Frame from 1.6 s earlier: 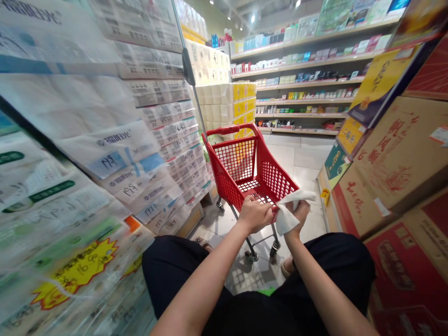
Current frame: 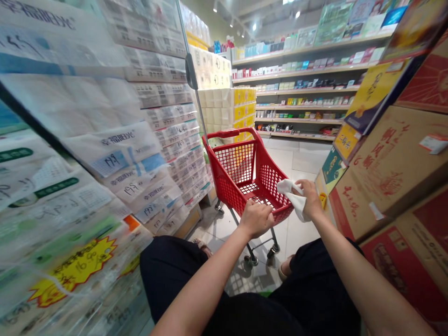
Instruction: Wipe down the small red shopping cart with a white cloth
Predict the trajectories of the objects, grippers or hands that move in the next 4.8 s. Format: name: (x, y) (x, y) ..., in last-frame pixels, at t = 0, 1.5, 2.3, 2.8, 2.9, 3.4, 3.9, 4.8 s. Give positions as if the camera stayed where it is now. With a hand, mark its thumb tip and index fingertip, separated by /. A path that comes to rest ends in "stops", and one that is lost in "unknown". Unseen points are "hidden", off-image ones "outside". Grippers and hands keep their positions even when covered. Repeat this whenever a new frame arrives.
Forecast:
small red shopping cart: (247, 177) (245, 179) (249, 183) (252, 181) (252, 180) (257, 177) stops
white cloth: (293, 197) (269, 218) (274, 206) (273, 191) (271, 194) (258, 216) (263, 196) (250, 215)
left hand: (271, 215)/(269, 215) (247, 211)/(242, 216) (253, 221)/(250, 224) (245, 210)/(244, 215) (244, 208)/(242, 212) (246, 202)/(246, 202) (244, 202)/(245, 199) (239, 202)/(242, 203)
right hand: (292, 191)/(295, 187) (272, 210)/(273, 211) (272, 201)/(273, 201) (268, 186)/(271, 188) (266, 189)/(269, 191) (255, 210)/(256, 211) (263, 192)/(264, 192) (249, 208)/(248, 205)

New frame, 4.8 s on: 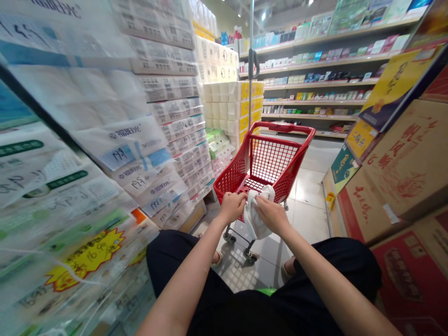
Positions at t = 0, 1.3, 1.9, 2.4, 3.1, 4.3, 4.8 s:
small red shopping cart: (264, 172) (262, 170) (267, 171) (275, 173) (279, 174) (284, 176) (283, 176)
white cloth: (256, 213) (267, 184) (266, 186) (264, 193) (265, 192) (295, 185) (262, 192)
left hand: (245, 199)/(248, 200) (254, 195)/(250, 193) (240, 189)/(239, 192) (238, 188)/(237, 194) (240, 189)/(239, 194) (243, 189)/(241, 196) (244, 190)/(243, 195)
right hand: (255, 205)/(254, 202) (266, 174)/(266, 173) (263, 179)/(265, 175) (262, 185)/(263, 182) (264, 188)/(266, 182) (291, 183)/(293, 178) (253, 194)/(255, 190)

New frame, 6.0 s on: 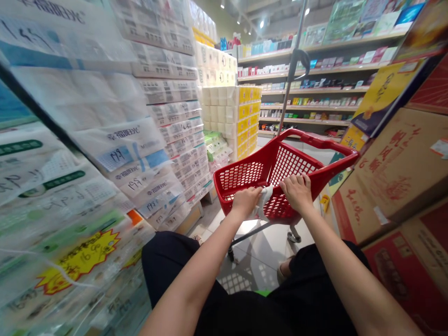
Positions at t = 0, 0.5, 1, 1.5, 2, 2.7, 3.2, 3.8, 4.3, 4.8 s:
small red shopping cart: (277, 177) (274, 177) (272, 177) (272, 177) (270, 177) (271, 176) (268, 176) stops
white cloth: (263, 201) (256, 199) (230, 203) (245, 202) (230, 206) (225, 206) (238, 196) (241, 192) (233, 201) (239, 198)
left hand: (264, 195)/(263, 191) (255, 193)/(258, 187) (229, 195)/(231, 192) (248, 197)/(254, 189) (228, 197)/(230, 194) (223, 208)/(233, 197) (246, 204)/(262, 196) (238, 205)/(247, 192) (226, 200)/(228, 196) (239, 196)/(236, 195)
right hand: (282, 183)/(284, 185) (276, 182)/(276, 184) (268, 184)/(269, 183) (264, 190)/(266, 188) (258, 189)/(261, 189) (265, 187)/(267, 189) (262, 187)/(262, 189) (261, 187)/(261, 188) (261, 187)/(263, 189) (257, 188)/(260, 190)

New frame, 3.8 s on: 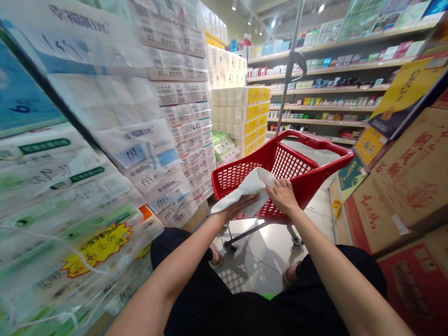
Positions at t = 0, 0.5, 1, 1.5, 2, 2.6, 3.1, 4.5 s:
white cloth: (248, 192) (239, 201) (245, 198) (263, 190) (248, 198) (308, 180) (291, 189) (263, 200)
left hand: (245, 206)/(253, 193) (232, 200)/(235, 197) (246, 196)/(242, 196) (260, 194)/(263, 183) (239, 189)/(239, 190) (245, 192)/(240, 189) (245, 191)/(241, 194) (249, 197)/(252, 189)
right hand: (268, 188)/(268, 190) (269, 188)/(270, 191) (264, 189)/(267, 191) (267, 190)/(268, 187) (254, 192)/(248, 183) (288, 184)/(286, 180) (267, 191)/(264, 187) (288, 179)/(281, 173)

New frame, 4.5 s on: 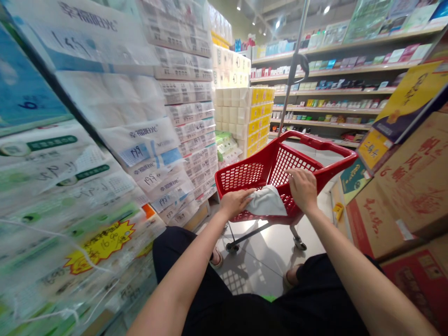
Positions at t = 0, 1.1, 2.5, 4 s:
white cloth: (266, 202) (267, 192) hidden (248, 207)
left hand: (252, 198)/(255, 190) (282, 199)/(290, 190) unknown
right hand: (291, 181)/(285, 175) (289, 181)/(286, 181) (294, 183)/(295, 183) (259, 200)/(255, 200)

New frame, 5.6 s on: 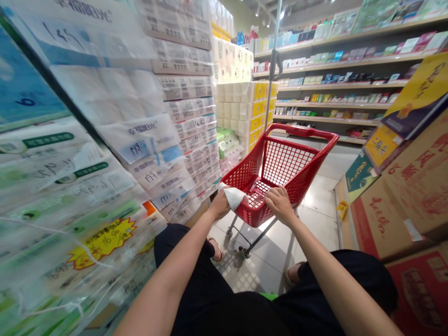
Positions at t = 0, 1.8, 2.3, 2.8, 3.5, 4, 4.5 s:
small red shopping cart: (275, 174) (272, 176) (266, 176) (263, 175) (263, 176) (265, 178) (268, 177)
white cloth: (233, 197) (250, 206) (255, 207) (245, 202) (259, 209) (247, 203) (247, 178)
left hand: (234, 201)/(240, 197) (256, 210)/(259, 205) (254, 209)/(261, 203) (249, 206)/(256, 203) (263, 214)/(270, 205) (250, 210)/(257, 197) (249, 180)/(254, 172)
right hand: (267, 197)/(265, 201) (278, 197)/(277, 204) (274, 206)/(279, 210) (269, 204)/(275, 209) (282, 201)/(284, 207) (282, 207)/(284, 212) (282, 208)/(285, 213)

